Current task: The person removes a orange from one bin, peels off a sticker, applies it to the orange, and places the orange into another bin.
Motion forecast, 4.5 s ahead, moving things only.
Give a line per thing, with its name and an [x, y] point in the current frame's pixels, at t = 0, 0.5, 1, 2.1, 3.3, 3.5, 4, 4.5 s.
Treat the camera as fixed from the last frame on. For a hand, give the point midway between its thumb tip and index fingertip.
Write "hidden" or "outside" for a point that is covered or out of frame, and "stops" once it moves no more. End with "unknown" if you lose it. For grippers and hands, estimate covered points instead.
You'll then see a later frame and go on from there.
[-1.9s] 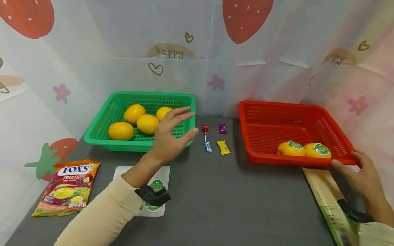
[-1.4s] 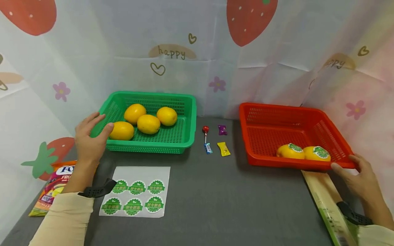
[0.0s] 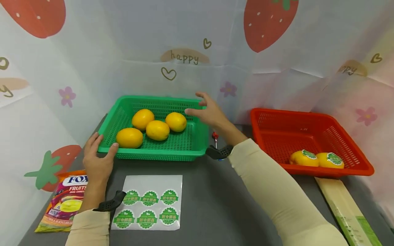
yellow-orange citrus fruit: [176, 122] [176, 122] [175, 122] [238, 173] [235, 184] stops
round green and white sticker: [169, 197] [169, 197] [169, 197] [169, 197] [169, 197] [171, 197] [170, 189] [196, 183]
left hand: [113, 138] [114, 139] [113, 138] [113, 137] [170, 189] [168, 189] [166, 181] [191, 177]
right hand: [190, 102] [181, 112] [177, 117] [235, 168] [232, 179] stops

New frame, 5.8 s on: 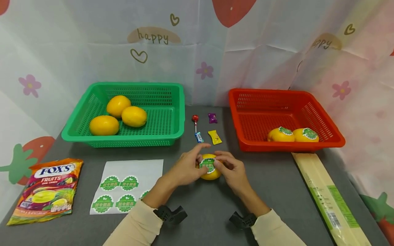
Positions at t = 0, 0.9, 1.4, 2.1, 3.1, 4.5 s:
yellow-orange citrus fruit: [209, 167] [210, 167] [211, 167] [210, 166] [212, 164] [263, 120]
round green and white sticker: [207, 165] [213, 164] [213, 162] [211, 159] [212, 159] [264, 115]
left hand: [207, 155] [210, 163] [209, 158] [209, 153] [211, 156] [256, 120]

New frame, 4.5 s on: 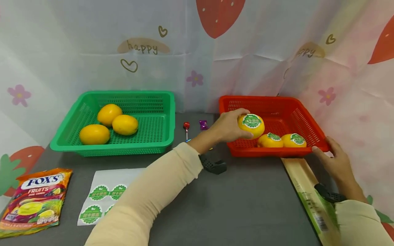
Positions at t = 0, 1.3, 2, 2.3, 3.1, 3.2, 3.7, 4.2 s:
yellow-orange citrus fruit: [251, 126] [248, 142] stops
round green and white sticker: [252, 121] [248, 138] stops
left hand: [245, 126] [240, 139] [184, 115] [113, 112] [76, 136] stops
right hand: [309, 141] [310, 140] [309, 141] [309, 142] [310, 122] [298, 113] [191, 91] [132, 108]

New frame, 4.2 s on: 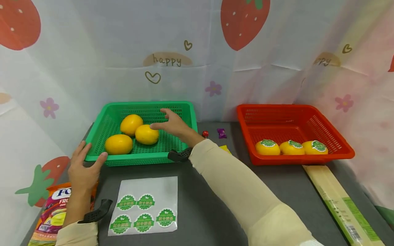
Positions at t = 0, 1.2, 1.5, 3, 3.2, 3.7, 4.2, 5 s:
yellow-orange citrus fruit: [147, 135] [146, 137] [146, 129] [230, 183] stops
left hand: [102, 147] [103, 147] [102, 147] [138, 175] [143, 185] [148, 193] stops
right hand: [156, 117] [149, 137] [150, 130] [226, 179] stops

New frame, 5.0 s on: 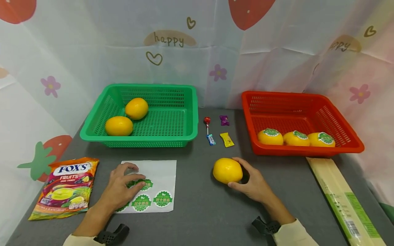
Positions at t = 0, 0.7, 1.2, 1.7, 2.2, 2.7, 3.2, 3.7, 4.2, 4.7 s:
round green and white sticker: [145, 184] [142, 178] [144, 179] [148, 182] [146, 181] [146, 176] [156, 171] [200, 165] [224, 169] [226, 170]
white sticker backing sheet: [144, 186] [146, 185] [148, 184] [147, 184] [149, 183] [149, 179] stops
left hand: [146, 177] [141, 175] [144, 170] [148, 176] [145, 172] [145, 169] [155, 167] [195, 159] [218, 162] [222, 164]

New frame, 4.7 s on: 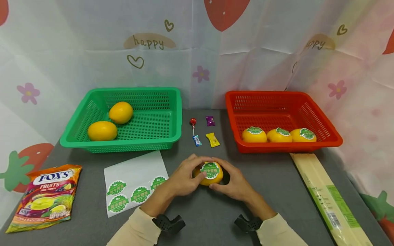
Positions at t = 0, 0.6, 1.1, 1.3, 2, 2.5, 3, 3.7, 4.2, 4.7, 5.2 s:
yellow-orange citrus fruit: [209, 174] [209, 173] [208, 173] [208, 172] [209, 173] [209, 171] [209, 171] [209, 173] [209, 175] [263, 133] [289, 119]
round green and white sticker: [210, 170] [209, 169] [209, 170] [210, 170] [212, 170] [210, 166] [209, 166] [209, 170] [210, 173] [263, 127] [290, 113]
left hand: [207, 164] [207, 162] [203, 162] [204, 161] [208, 165] [204, 161] [206, 166] [210, 164] [211, 168] [260, 126] [285, 114]
right hand: [207, 168] [209, 162] [209, 162] [210, 162] [215, 158] [212, 159] [269, 138] [318, 137] stops

